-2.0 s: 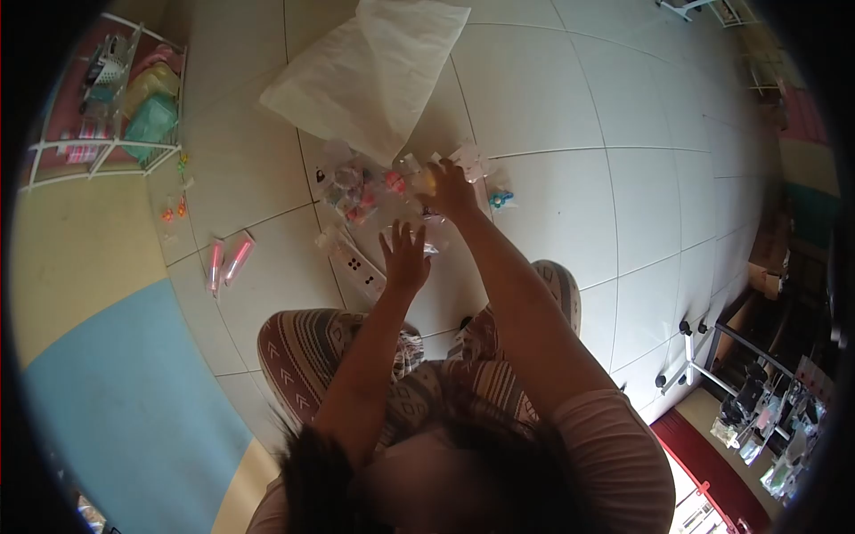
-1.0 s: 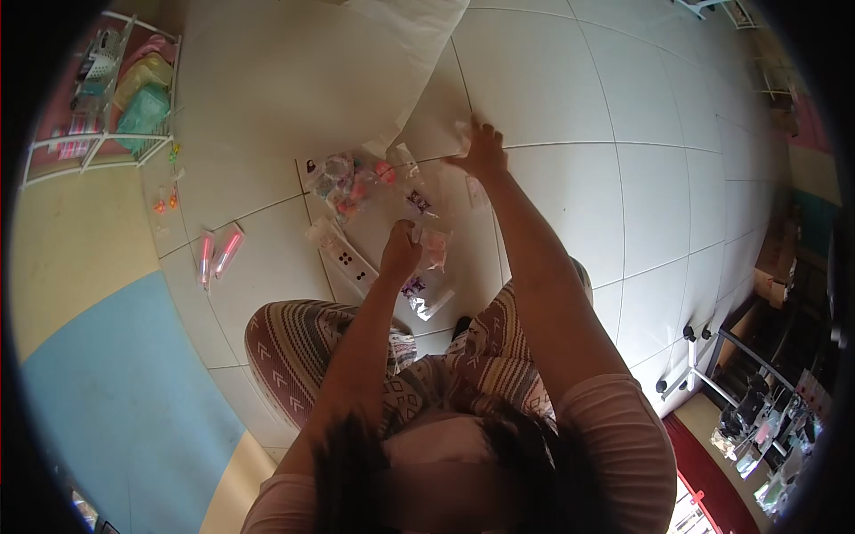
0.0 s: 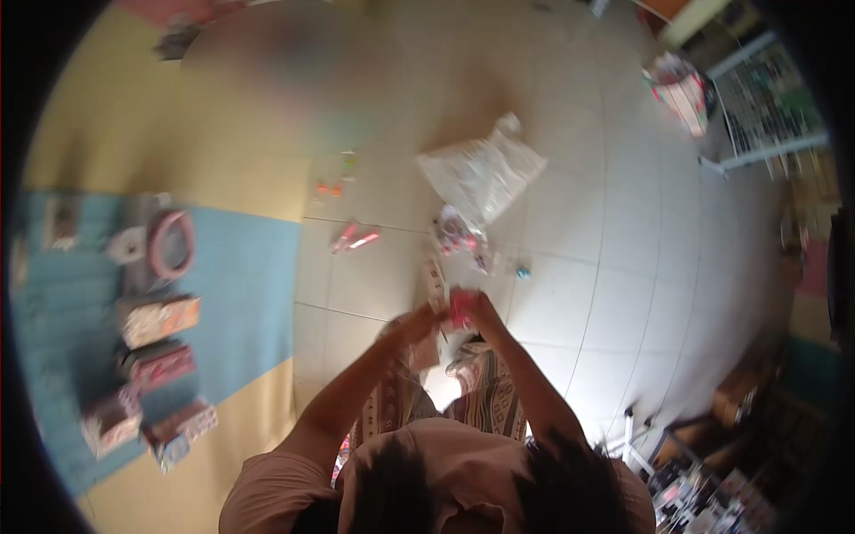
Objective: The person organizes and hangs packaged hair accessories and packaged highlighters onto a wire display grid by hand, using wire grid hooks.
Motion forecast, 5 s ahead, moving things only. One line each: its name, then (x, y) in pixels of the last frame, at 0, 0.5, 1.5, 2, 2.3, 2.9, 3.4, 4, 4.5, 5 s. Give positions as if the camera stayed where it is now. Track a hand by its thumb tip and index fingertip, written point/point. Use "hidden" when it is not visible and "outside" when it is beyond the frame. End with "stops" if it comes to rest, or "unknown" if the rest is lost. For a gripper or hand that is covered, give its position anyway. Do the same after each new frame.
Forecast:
hot pink hair clip packet: (461, 308) (60, 219) hidden hidden hidden hidden hidden hidden hidden hidden
yellow hair clip packet: (425, 350) (210, 350) (89, 292) (95, 281) (101, 276) (102, 275) (75, 256) hidden hidden hidden
pale pink hair clip packet: (407, 314) (226, 416) (96, 364) (100, 350) (106, 348) (108, 348) (83, 340) (104, 319) (100, 324) (37, 345)
left hand: (451, 312)/(454, 305) (196, 351)/(208, 325) (70, 298)/(89, 275) (75, 284)/(95, 263) (83, 280)/(101, 261) (85, 281)/(103, 261) (60, 273)/(76, 253) (85, 263)/(99, 252) (96, 319)/(98, 299) (39, 333)/(35, 325)
right hand: (459, 307)/(457, 293) (92, 186)/(101, 133) unknown

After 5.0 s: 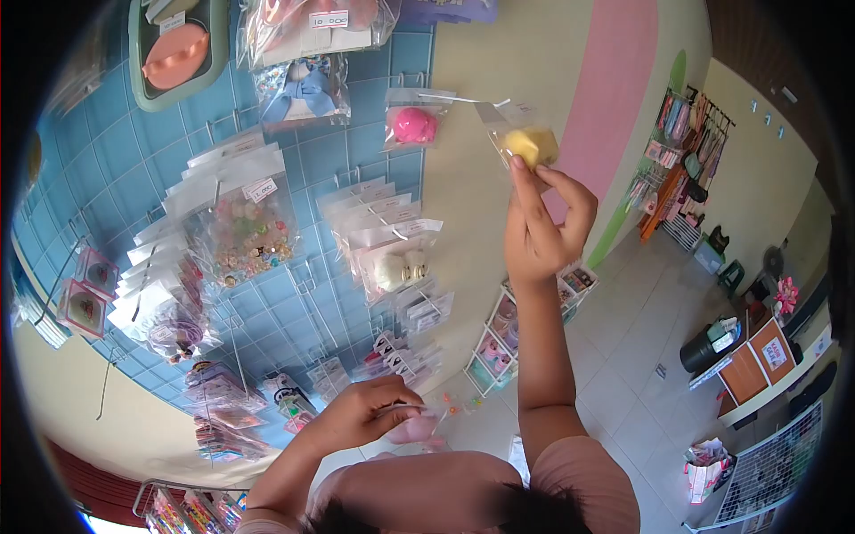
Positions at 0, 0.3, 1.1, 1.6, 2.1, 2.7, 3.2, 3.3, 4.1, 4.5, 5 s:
yellow hair clip packet: (525, 140) (521, 138) (423, 127) stops
pale pink hair clip packet: (412, 427) (408, 412) (436, 233) (529, 161) (493, 169) (512, 157) hidden hidden hidden hidden hidden
left hand: (413, 415)/(418, 407) (397, 395)/(390, 393) (411, 203)/(412, 187) (350, 316)/(353, 296) (367, 364)/(378, 359) (377, 397)/(387, 393) (404, 441)/(412, 440) (397, 456)/(402, 454) (433, 521)/(430, 516) (464, 533)/(468, 528) (491, 518)/(511, 515)
right hand: (520, 176)/(519, 162) (518, 180)/(515, 161) (483, 215)/(471, 199) (566, 132)/(552, 133) (521, 143)/(508, 142) (538, 131)/(523, 131) (549, 316)/(542, 314) (541, 411)/(535, 410) outside outside outside

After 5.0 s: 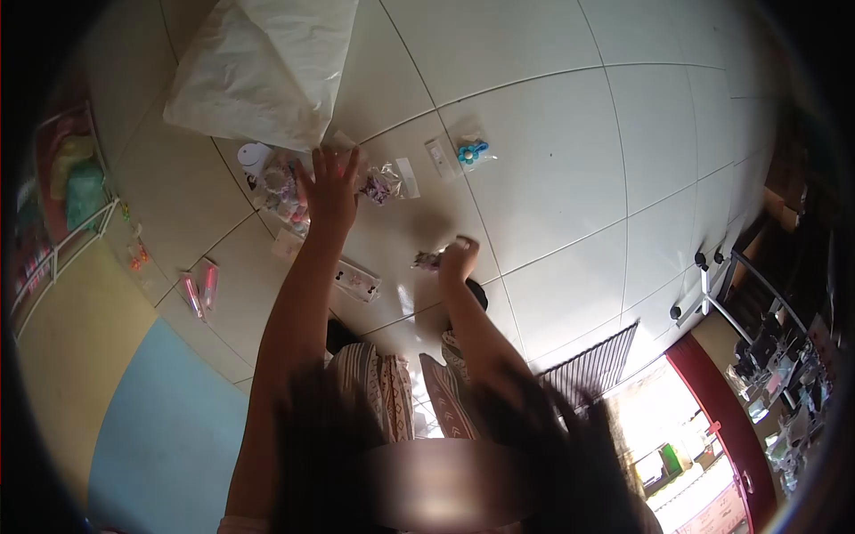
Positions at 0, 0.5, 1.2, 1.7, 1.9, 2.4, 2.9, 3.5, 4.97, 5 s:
purple character clip packet: (430, 260) (471, 210) (467, 259) (507, 455) outside hidden hidden hidden hidden hidden
purple character clip packet: (385, 183) (393, 183) (404, 184) (214, 453) hidden hidden hidden hidden hidden hidden
blue flower clip packet: (469, 152) (467, 174) (464, 205) (530, 410) outside hidden hidden hidden hidden hidden
left hand: (353, 193)/(354, 144) (389, 201)/(400, 172) (382, 198)/(411, 183) (221, 465)/(184, 440) unknown
right hand: (456, 242)/(464, 235) (450, 166)/(493, 140) (444, 217)/(474, 196) (485, 428)/(548, 374) outside/(649, 527) unknown

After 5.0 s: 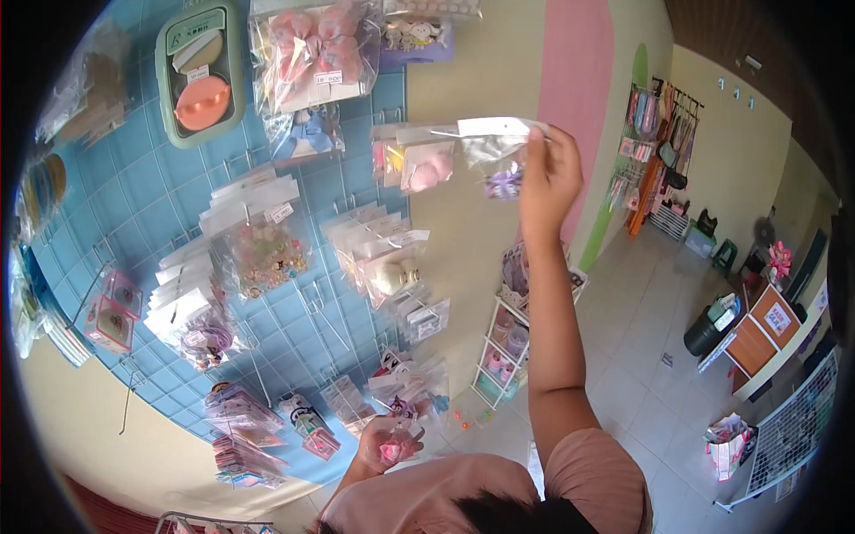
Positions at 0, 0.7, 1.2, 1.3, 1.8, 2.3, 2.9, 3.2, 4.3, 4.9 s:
purple character clip packet: (500, 166) (464, 157) (424, 186) stops
purple character clip packet: (401, 406) (396, 405) (420, 374) (430, 375) (440, 384) (479, 291) (472, 177) (467, 184) (447, 184) (447, 184)
pink character clip packet: (391, 451) (389, 448) (423, 419) (428, 419) (437, 429) (421, 436) (411, 450) (419, 449) (444, 384) (457, 370)
blue flower clip packet: (440, 403) (432, 405) (452, 393) (456, 391) (476, 378) (459, 389) (448, 401) (453, 400) hidden (357, 348)
left hand: (392, 414)/(417, 409) (385, 416)/(412, 409) (415, 381)/(436, 382) (420, 380)/(441, 380) (430, 393)/(449, 397) (419, 400)/(444, 393) (402, 413)/(437, 408) (419, 420)/(445, 409) (448, 368)/(473, 363) (433, 375)/(392, 356)
right hand: (532, 135)/(534, 128) (471, 158)/(467, 140) (435, 386)/(434, 373) (442, 400)/(449, 388) (458, 373)/(469, 363) (501, 258)/(497, 255) (485, 137)/(482, 147) (477, 140)/(477, 147) (467, 357)/(465, 349) (483, 348)/(475, 341)

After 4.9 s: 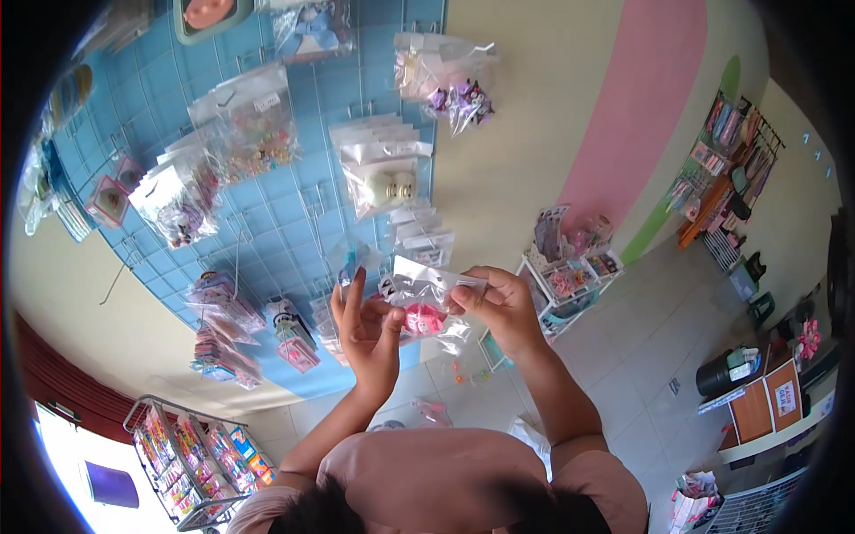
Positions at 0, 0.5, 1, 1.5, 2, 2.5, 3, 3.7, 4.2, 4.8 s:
pink character clip packet: (426, 310) (497, 94) (484, 102) stops
blue flower clip packet: (351, 264) (334, 323) (315, 323) (315, 312) (276, 330) (323, 291) (330, 279) (320, 227) stops
left hand: (397, 307)/(360, 273) (330, 338)/(328, 338) (305, 345)/(296, 336) (294, 338)/(284, 309) (256, 336)/(259, 329) (292, 363)/(303, 358) (280, 379)/(290, 377) (322, 434)/(327, 431) (373, 428)/(373, 423) (426, 395)/(430, 382)
right hand: (458, 292)/(454, 282) (513, 46)/(511, 57) (519, 116)/(545, 103) (318, 340)/(326, 303) (280, 333)/(283, 327) (338, 269)/(337, 277) (341, 250)/(343, 256) (424, 449)/(424, 452) (421, 506)/(413, 512) (470, 423)/(478, 425)

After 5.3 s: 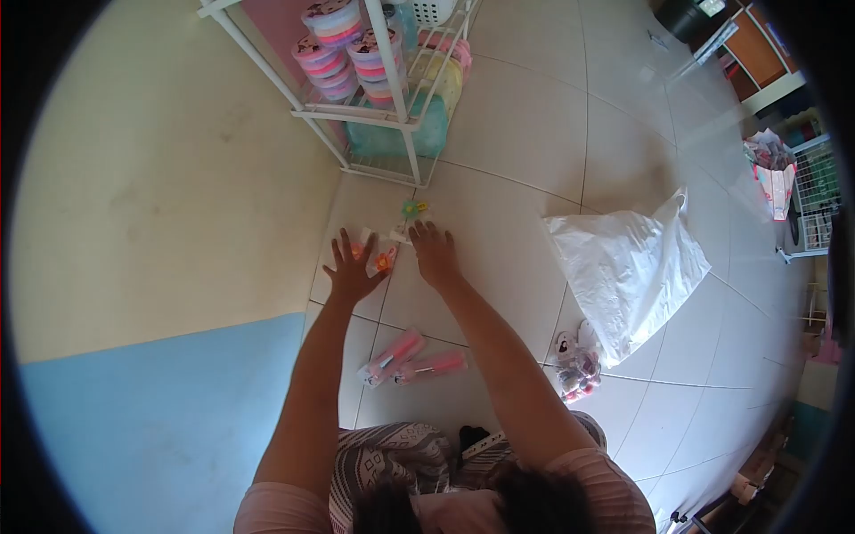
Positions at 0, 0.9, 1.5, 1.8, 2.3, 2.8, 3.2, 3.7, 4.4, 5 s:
orange flower clip packet: (357, 251) outside hidden hidden hidden hidden hidden hidden hidden hidden

